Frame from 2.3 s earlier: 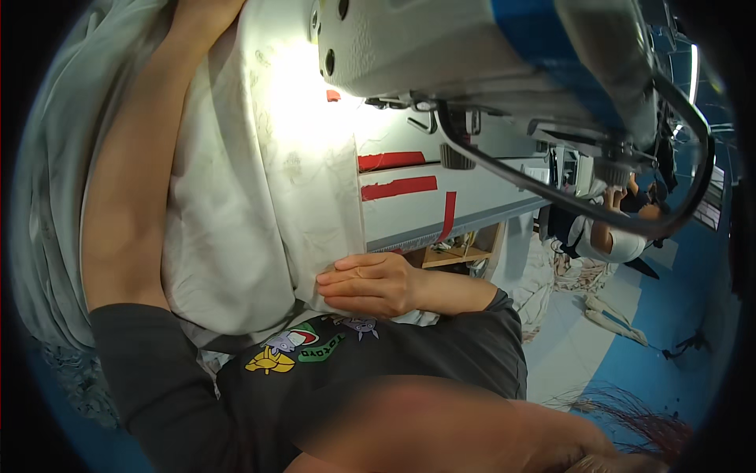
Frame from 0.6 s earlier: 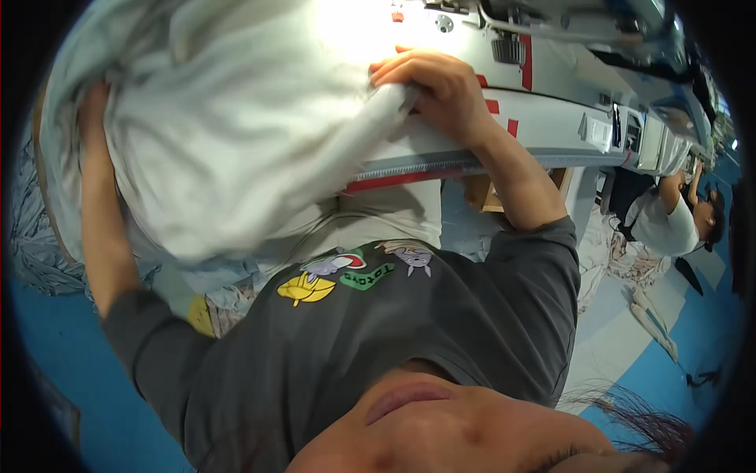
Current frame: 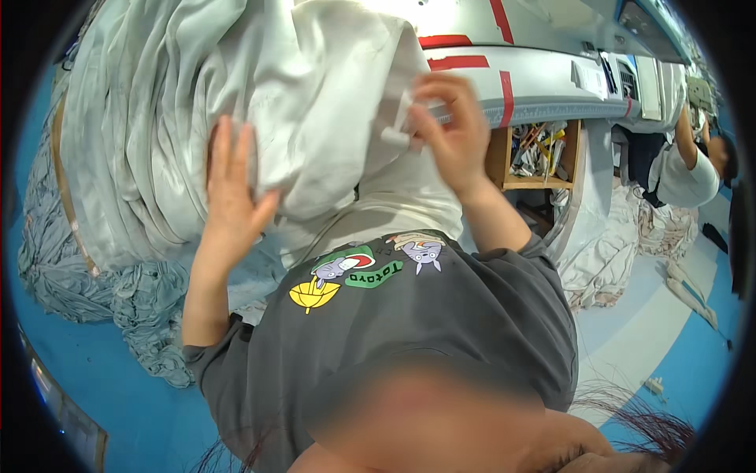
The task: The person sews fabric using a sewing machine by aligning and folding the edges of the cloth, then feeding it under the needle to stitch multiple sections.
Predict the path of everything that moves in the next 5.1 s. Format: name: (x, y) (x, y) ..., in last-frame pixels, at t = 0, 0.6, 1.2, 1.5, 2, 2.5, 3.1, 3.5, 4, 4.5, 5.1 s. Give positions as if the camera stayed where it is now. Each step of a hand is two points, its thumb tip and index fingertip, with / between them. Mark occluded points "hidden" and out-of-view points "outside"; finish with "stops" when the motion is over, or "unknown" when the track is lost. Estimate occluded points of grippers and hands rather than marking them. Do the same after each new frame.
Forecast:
large white and beige fabric: (254, 118) (277, 129) (279, 142) (280, 140) (296, 124) (294, 69) (277, 57) (262, 41) (211, 39) (235, 31) (248, 16)
left hand: (259, 180)/(245, 118) (242, 161)/(227, 119) (396, 189)/(380, 202) (409, 196)/(394, 202) (303, 81)/(265, 49) (243, 1)/(210, 1) outside outside (196, 64)/(197, 45) (363, 70)/(386, 38) (401, 71)/(429, 27)
right hand: (394, 112)/(406, 93) (384, 221)/(372, 217) (383, 239)/(385, 252) (389, 240)/(390, 240) (423, 192)/(411, 188) (421, 161)/(410, 157) (407, 70)/(395, 73) (399, 63)/(379, 47) (381, 56)/(362, 47) outside outside

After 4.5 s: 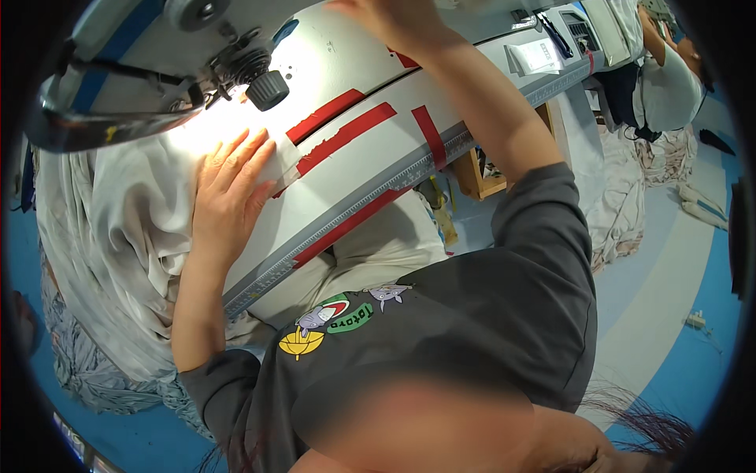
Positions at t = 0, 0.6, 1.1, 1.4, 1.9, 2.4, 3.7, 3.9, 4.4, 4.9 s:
large white and beige fabric: (136, 219) (132, 218) (134, 220) (139, 212) (130, 193) (138, 195) (132, 200) (127, 202) (161, 233) (172, 281)
left hand: (266, 181)/(270, 140) (293, 179)/(289, 126) (295, 183)/(289, 133) (253, 161)/(265, 126) (252, 158)/(267, 121) (257, 162)/(266, 129) (230, 134)/(237, 120) (224, 131)/(233, 114) (156, 273)/(150, 274) (172, 272)/(145, 251)
right hand: outside (322, 20)/(320, 2) (321, 160)/(320, 153) (329, 83)/(337, 74) (330, 122)/(313, 92) (312, 144)/(285, 125) (328, 46)/(332, 45) (334, 48)/(342, 51) (330, 254)/(302, 245) (284, 393)/(235, 351)

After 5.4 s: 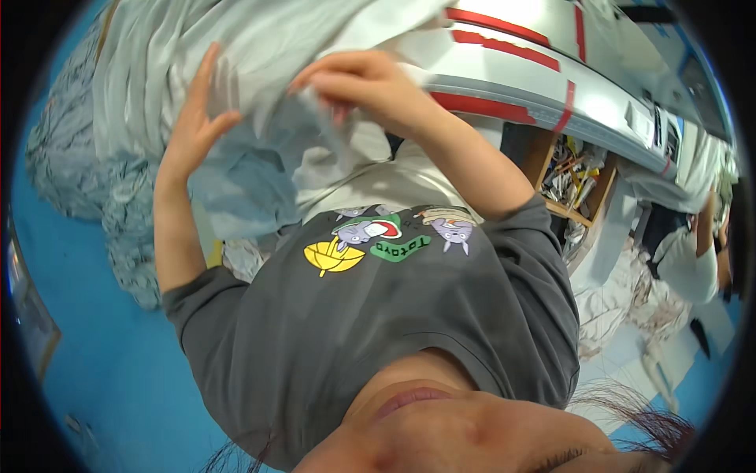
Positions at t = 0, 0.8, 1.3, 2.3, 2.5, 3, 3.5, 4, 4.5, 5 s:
large white and beige fabric: (254, 65) (279, 89) (283, 75) (320, 82) (322, 80) (340, 88) (402, 110) (409, 55) (395, 37) (340, 97)
left hand: (219, 101)/(197, 53) (208, 87)/(193, 60) (397, 133)/(390, 111) (378, 76)/(381, 78) (364, 63)/(368, 66) (435, 162)/(425, 159) (452, 44)/(460, 26) outside outside (276, 35)/(279, 16)
right hand: (328, 76)/(309, 80) (365, 232)/(340, 201) (374, 225)/(381, 219) (389, 136)/(381, 126) (387, 174)/(375, 167) (411, 198)/(422, 206) (450, 149)/(438, 141) (463, 107)/(453, 103) (476, 51)/(458, 37) (314, 225)/(290, 218)

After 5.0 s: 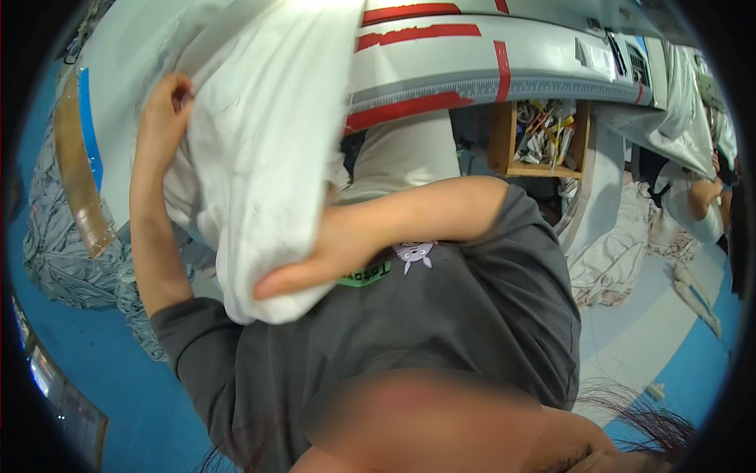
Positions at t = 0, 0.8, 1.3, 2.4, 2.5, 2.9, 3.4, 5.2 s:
large white and beige fabric: (266, 148) (256, 173) (250, 179) (287, 168) (296, 176) (291, 150) (313, 102) (244, 102)
left hand: (200, 102)/(198, 82) (246, 220)/(247, 216) (249, 228)/(256, 233) (330, 242)/(333, 240) (380, 259)/(382, 252) (396, 230)/(385, 230) outside (149, 83)/(141, 72)
right hand: (264, 285)/(247, 280) (336, 223)/(336, 219) (308, 184)/(303, 154) (362, 226)/(358, 223) (381, 252)/(373, 250) (421, 232)/(408, 217) (401, 185)/(392, 184) (383, 25)/(371, 17)

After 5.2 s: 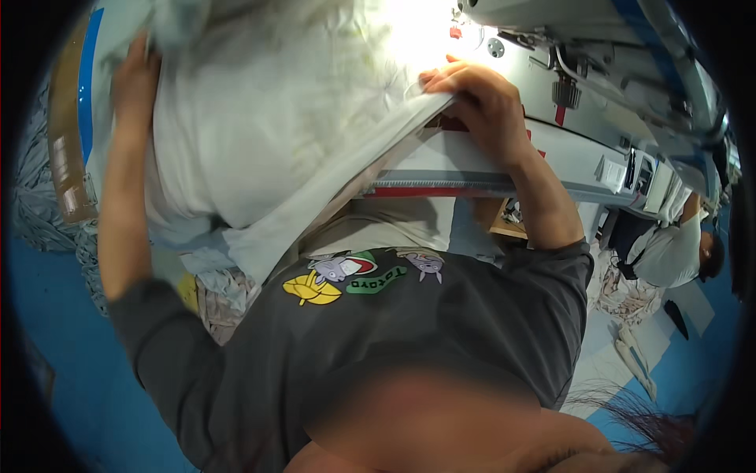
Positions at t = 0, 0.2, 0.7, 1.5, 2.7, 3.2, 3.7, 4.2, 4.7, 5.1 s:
large white and beige fabric: (266, 124) (294, 129) (277, 171) (282, 175) (296, 169) (339, 121) (344, 74) (337, 59) (346, 46) (311, 57)
left hand: (157, 55)/(152, 38) outside (202, 82)/(206, 34) (365, 248)/(363, 242) (395, 254)/(385, 254) outside outside unknown
right hand: (442, 97)/(435, 87) (417, 151)/(379, 123) (336, 289)/(327, 266) (371, 222)/(364, 231) (409, 267)/(404, 246) (413, 239)/(404, 232) (417, 228)/(409, 222) (432, 182)/(418, 179) (437, 127)/(426, 130) (442, 104)/(435, 104)

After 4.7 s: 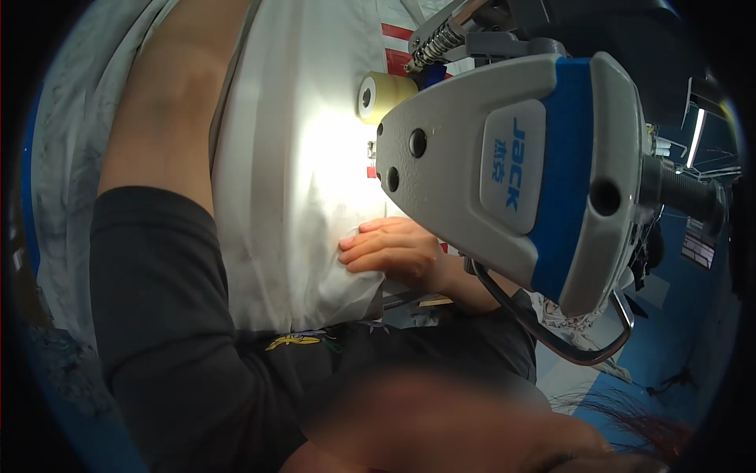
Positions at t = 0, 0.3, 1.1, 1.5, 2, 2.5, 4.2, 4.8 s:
large white and beige fabric: (272, 183) (241, 205) (250, 322) (200, 289) (225, 304) (243, 277) (256, 260) (226, 326)
left hand: outside (216, 170)/(194, 98) (240, 259)/(232, 189) (298, 348)/(280, 322) (337, 378)/(326, 377) (359, 323)/(351, 312) unknown
right hand: (364, 265)/(354, 267) (366, 237)/(360, 239) (318, 391)/(291, 356) (292, 374)/(286, 374) (314, 373)/(310, 367) (345, 339)/(334, 334) (358, 272)/(343, 268) (374, 353)/(365, 331)

